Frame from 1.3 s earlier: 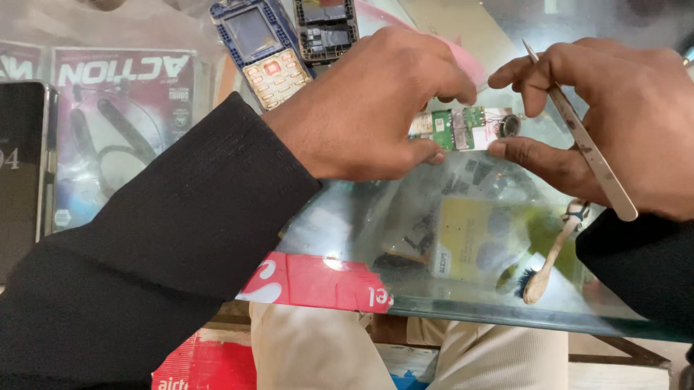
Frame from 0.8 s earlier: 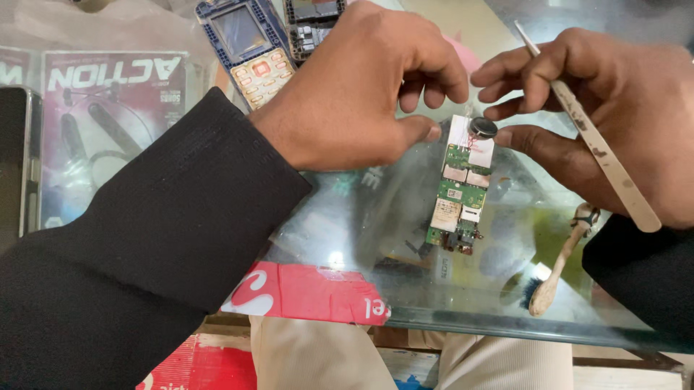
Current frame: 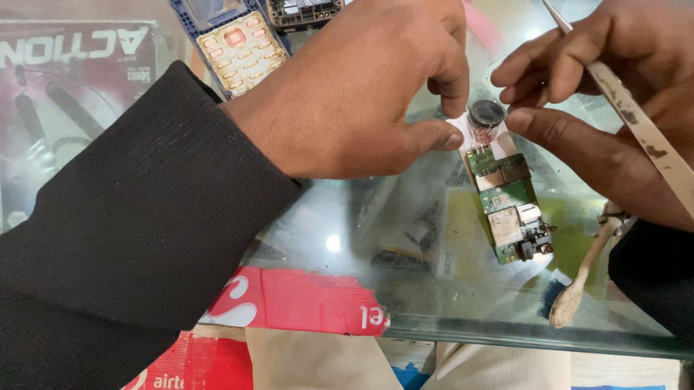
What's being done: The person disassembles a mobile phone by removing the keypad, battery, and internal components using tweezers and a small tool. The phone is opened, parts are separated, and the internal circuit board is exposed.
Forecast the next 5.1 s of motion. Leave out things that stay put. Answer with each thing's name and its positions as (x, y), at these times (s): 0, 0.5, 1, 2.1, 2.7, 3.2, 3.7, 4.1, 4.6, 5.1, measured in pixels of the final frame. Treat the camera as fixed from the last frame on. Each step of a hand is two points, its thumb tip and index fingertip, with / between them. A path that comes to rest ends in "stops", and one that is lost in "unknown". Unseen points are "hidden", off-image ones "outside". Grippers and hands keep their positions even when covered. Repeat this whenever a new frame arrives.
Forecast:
metal tweezers: (627, 110) (579, 64) (540, 26) (607, 113) (604, 117) (604, 117) (603, 120) (604, 117) (595, 140) (594, 156)
left hand: (453, 142)/(438, 117) (476, 143)/(439, 116) (470, 142)/(440, 117) (459, 137)/(468, 113) (467, 136)/(464, 114) (444, 133)/(464, 133) (430, 141)/(459, 143) (433, 143)/(460, 139) (432, 135)/(464, 139) (436, 137)/(460, 140)
right hand: (523, 109)/(556, 86) (636, 28)/(563, 47) (609, 52)/(551, 55) (508, 139)/(526, 88) (505, 137)/(522, 91) (506, 138)/(523, 92) (505, 136)/(523, 95) (530, 128)/(538, 99) (557, 152)/(557, 136) (540, 169)/(547, 159)

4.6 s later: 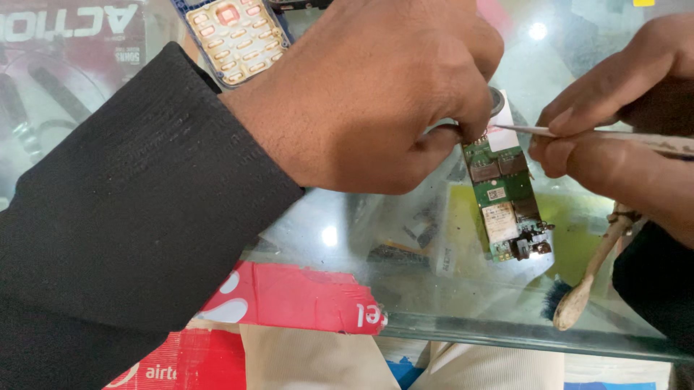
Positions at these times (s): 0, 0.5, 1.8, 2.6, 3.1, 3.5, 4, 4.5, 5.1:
metal tweezers: (602, 136) (600, 153) (593, 147) (604, 142) (606, 138) (598, 144) (595, 149) (604, 128) (603, 97)
left hand: (435, 127)/(468, 132) (439, 130)/(464, 132) (447, 126)/(468, 129) (452, 120)/(471, 123) (446, 120)/(470, 126) (466, 129)/(479, 127) (461, 133)/(482, 127) (460, 124)/(483, 125) (438, 125)/(471, 127)
right hand: (562, 148)/(563, 131) (544, 165)/(552, 155) (541, 157)/(555, 154) (548, 149)/(548, 135) (594, 151)/(585, 140) (569, 162)/(568, 151) (545, 151)/(558, 152) (545, 137)/(536, 137) (625, 116)/(611, 134)

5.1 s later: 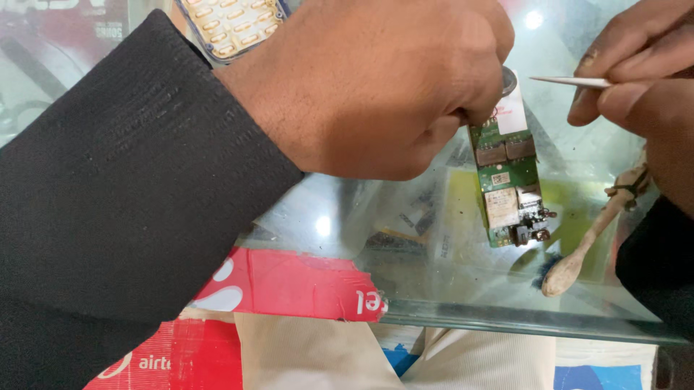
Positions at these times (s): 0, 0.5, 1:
metal tweezers: (602, 82) (613, 68) (633, 47)
left hand: (437, 109)/(470, 111) (432, 113)/(464, 115) (481, 59)/(481, 42)
right hand: (623, 102)/(608, 120) (610, 94)/(617, 103) (602, 64)/(604, 59)

